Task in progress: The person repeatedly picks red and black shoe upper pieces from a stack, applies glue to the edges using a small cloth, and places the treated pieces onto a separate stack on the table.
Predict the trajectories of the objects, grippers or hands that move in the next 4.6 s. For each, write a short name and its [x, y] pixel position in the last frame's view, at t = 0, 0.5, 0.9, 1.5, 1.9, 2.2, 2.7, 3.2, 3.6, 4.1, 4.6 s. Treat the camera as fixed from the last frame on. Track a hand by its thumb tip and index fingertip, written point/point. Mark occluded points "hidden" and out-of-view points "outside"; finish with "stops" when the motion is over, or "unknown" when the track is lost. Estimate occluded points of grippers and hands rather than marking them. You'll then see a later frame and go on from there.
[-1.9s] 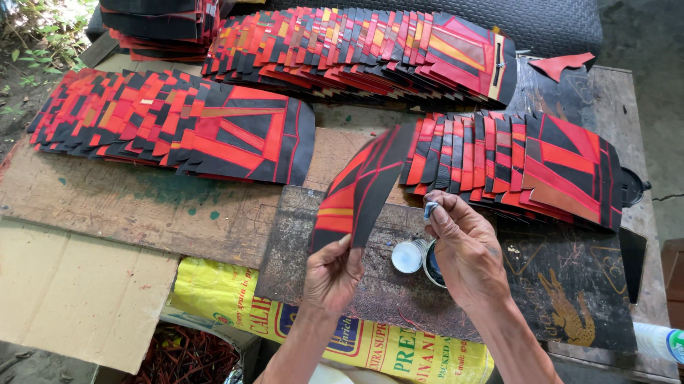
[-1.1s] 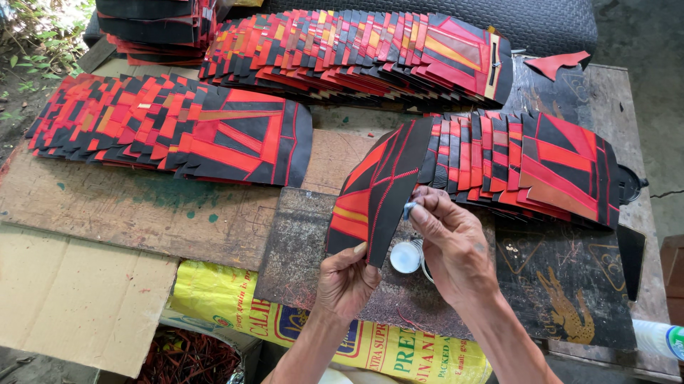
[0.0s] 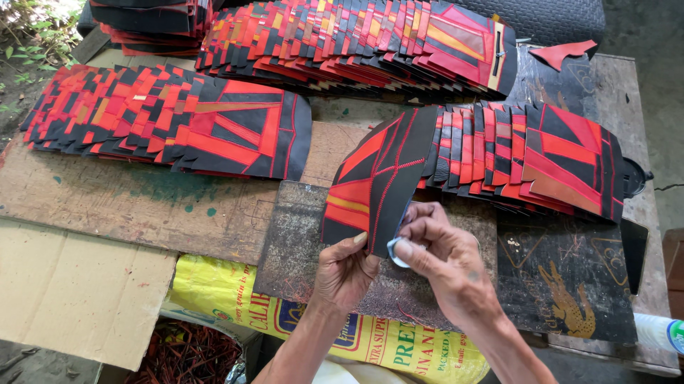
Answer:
small blue-stained cloth: [393, 247] [432, 231] [423, 196] [446, 175] [458, 162] [448, 176] [449, 177] [457, 169] [463, 169] [435, 200] [429, 208]
red-black shoe upper with yellow stripe: [376, 183] [365, 175] [372, 192] [377, 214] [377, 221] [377, 219] [377, 219] [379, 218] [383, 217] [384, 205] [386, 194]
left hand: [356, 234]/[364, 234] [344, 230]/[353, 228] [343, 248]/[346, 250] [344, 263]/[369, 237] [344, 267]/[369, 239] [342, 266]/[368, 239] [341, 265]/[369, 245] [343, 264]/[367, 237] [346, 262]/[370, 234] [347, 255]/[362, 249] [352, 245]/[347, 251]
right hand: [404, 245]/[400, 242] [434, 240]/[431, 234] [434, 202]/[432, 197] [458, 177]/[454, 167] [469, 165]/[459, 158] [462, 174]/[449, 164] [465, 174]/[451, 167] [469, 170]/[456, 163] [472, 170]/[458, 164] [448, 196]/[436, 185] [438, 208]/[426, 196]

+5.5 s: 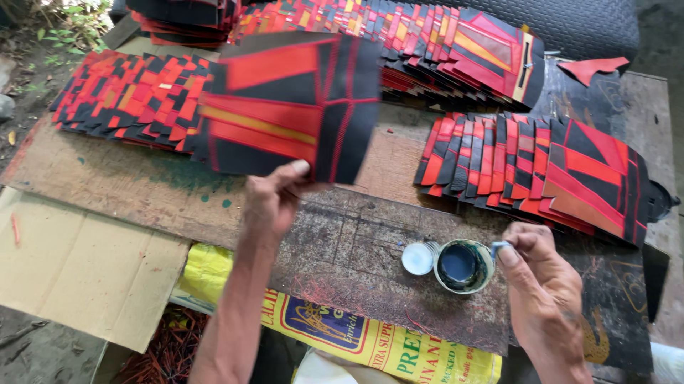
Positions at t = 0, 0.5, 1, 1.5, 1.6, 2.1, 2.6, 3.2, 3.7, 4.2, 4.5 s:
small blue-stained cloth: [498, 249] [494, 252] [493, 256] [516, 253] [526, 236] [516, 244] [518, 244] [450, 253] [439, 253] [428, 252] [429, 255]
red-black shoe upper with yellow stripe: [289, 109] [275, 122] stops
red-black shoe upper with orange panels: hidden hidden hidden hidden hidden [431, 155] [464, 103] [293, 227] [301, 238] [311, 236] [315, 241]
left hand: [297, 164]/[304, 156] [290, 157]/[288, 141] [270, 162]/[262, 159] [251, 173]/[231, 157] [305, 166]/[303, 151] [434, 142]/[423, 137] [473, 75]/[465, 80] [249, 171]/[261, 176] [239, 260]/[247, 235] [290, 267]/[279, 242] [300, 273]/[300, 251]
right hand: [504, 254]/[504, 245] [503, 259]/[502, 251] [502, 261]/[498, 254] [527, 256]/[521, 250] [538, 237]/[532, 227] [527, 246]/[521, 235] [527, 247]/[522, 238] [456, 259]/[458, 248] [443, 264]/[429, 260] [437, 263]/[431, 250] [432, 265]/[431, 247]

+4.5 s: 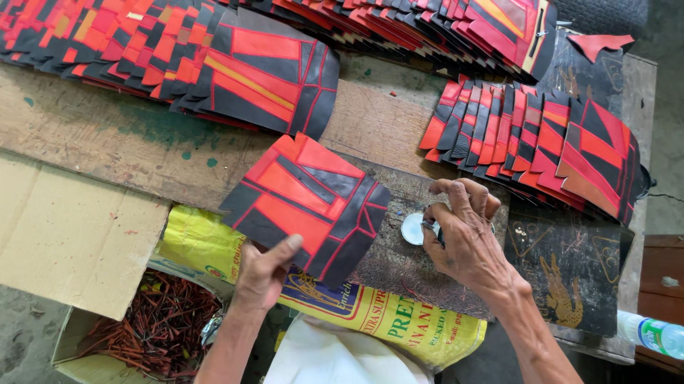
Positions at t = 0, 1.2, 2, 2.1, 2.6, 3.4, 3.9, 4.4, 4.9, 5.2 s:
small blue-stained cloth: [426, 226] [449, 181] [419, 214] [435, 199] [414, 225] [455, 185] [462, 179] [489, 161] [462, 174] [479, 165]
red-black shoe upper with orange panels: [308, 208] [386, 162] [389, 157] [391, 157] [383, 149] [385, 176] [385, 184] [381, 192] stops
left hand: [291, 240]/[290, 218] [363, 207]/[371, 208] [366, 202]/[376, 203] [369, 202]/[379, 203] [364, 196]/[372, 197] [360, 218]/[369, 209] [359, 225]/[365, 210] [353, 231]/[362, 210] stops
right hand: [428, 236]/[429, 218] [458, 187]/[455, 182] [429, 215]/[426, 211] [438, 204]/[435, 201] [414, 234]/[418, 226] [461, 189]/[454, 190] [473, 179]/[467, 172] [498, 168]/[489, 158] [473, 177]/[462, 167] [490, 169]/[479, 161]

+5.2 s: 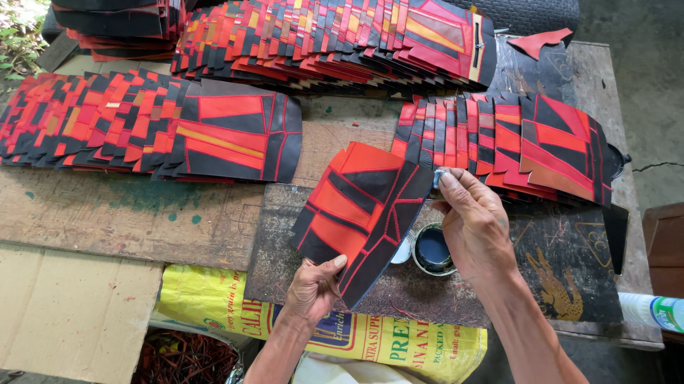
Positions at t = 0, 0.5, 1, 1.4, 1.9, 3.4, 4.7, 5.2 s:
small blue-stained cloth: [439, 177] [422, 202] [402, 238] [453, 217] [451, 218] [659, 143] outside [656, 164]
red-black shoe upper with orange panels: [361, 217] [359, 212] [349, 195] [234, 117] [246, 131] stops
red-black shoe upper with brown strip: [563, 148] [563, 148] [563, 148] [563, 148] [563, 148] [563, 148] [526, 68] [350, 149]
left hand: [340, 259]/[343, 233] [338, 254]/[344, 237] [333, 235]/[338, 225] [247, 154]/[239, 140] [260, 158]/[254, 151] [388, 132]/[379, 139] [458, 72]/[459, 78] [305, 161]/[310, 142]
right hand: [449, 180]/[439, 174] [428, 206]/[425, 201] [416, 232]/[415, 230] [459, 220]/[460, 214] [456, 223]/[458, 218] [671, 140]/[657, 142] outside [665, 164]/[642, 165]

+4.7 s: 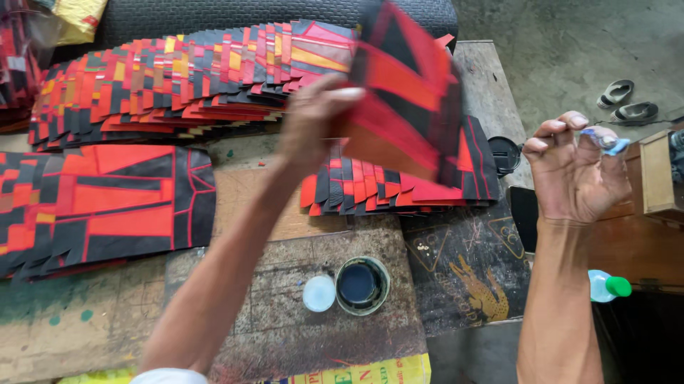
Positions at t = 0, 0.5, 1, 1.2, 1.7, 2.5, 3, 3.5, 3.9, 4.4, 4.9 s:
small blue-stained cloth: [613, 146] [534, 164] hidden hidden hidden [311, 260] [306, 284] [315, 272] [318, 270] [335, 233] [347, 215]
red-black shoe upper with brown strip: [401, 94] [259, 193] [254, 170] [197, 214] [199, 262] [261, 229] [261, 225] [269, 231] [276, 244] [281, 265] [279, 266]
left hand: [346, 101]/[351, 104] [212, 216]/[217, 191] [274, 187]/[273, 180] [218, 238]/[207, 221] [225, 294]/[216, 275] [266, 276]/[276, 270] [269, 269]/[277, 265] [272, 275]/[280, 269] [271, 289]/[284, 284] [271, 312]/[284, 292] [266, 317]/[280, 296]
right hand: [618, 154]/[603, 153] [540, 163]/[524, 165] [343, 292]/[334, 288] [352, 287]/[338, 284] [340, 287]/[337, 279] [321, 262]/[317, 256] [310, 288]/[311, 284] [318, 279]/[321, 274] [324, 269]/[325, 265] [342, 239]/[340, 234] [355, 218]/[348, 209]

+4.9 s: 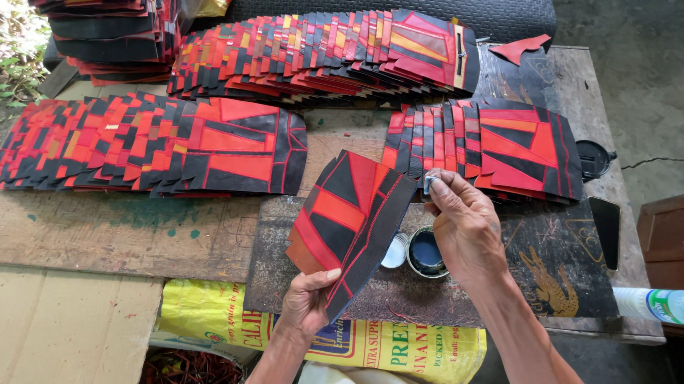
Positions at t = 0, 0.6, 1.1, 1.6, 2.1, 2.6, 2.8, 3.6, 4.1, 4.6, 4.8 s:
small blue-stained cloth: [431, 182] [389, 247] [448, 227] [458, 230] [494, 227] [496, 227] [495, 230] [422, 244] [412, 245] [403, 246] [403, 239]
red-black shoe upper with brown strip: [351, 227] [349, 208] [237, 134] [254, 144] stops
red-black shoe upper with black triangle: hidden hidden hidden hidden hidden [395, 148] [405, 127] [252, 255] [259, 262] [282, 264] [292, 269]
left hand: [331, 272]/[344, 258] [332, 251]/[338, 239] [263, 169]/[243, 151] [263, 177]/[253, 169] [239, 199]/[220, 188] [392, 154]/[381, 159] [401, 131]/[393, 134] [177, 232]/[189, 223] [231, 285]/[230, 265] [270, 291]/[269, 280] [283, 301]/[285, 288]
right hand: [440, 185]/[432, 178] [397, 241]/[397, 239] [453, 230]/[453, 226] [465, 232]/[464, 226] [504, 228]/[500, 221] [505, 229]/[500, 221] [504, 232]/[500, 225] [431, 251]/[432, 240] [418, 252]/[406, 251] [407, 253]/[403, 239] [405, 252]/[402, 240]

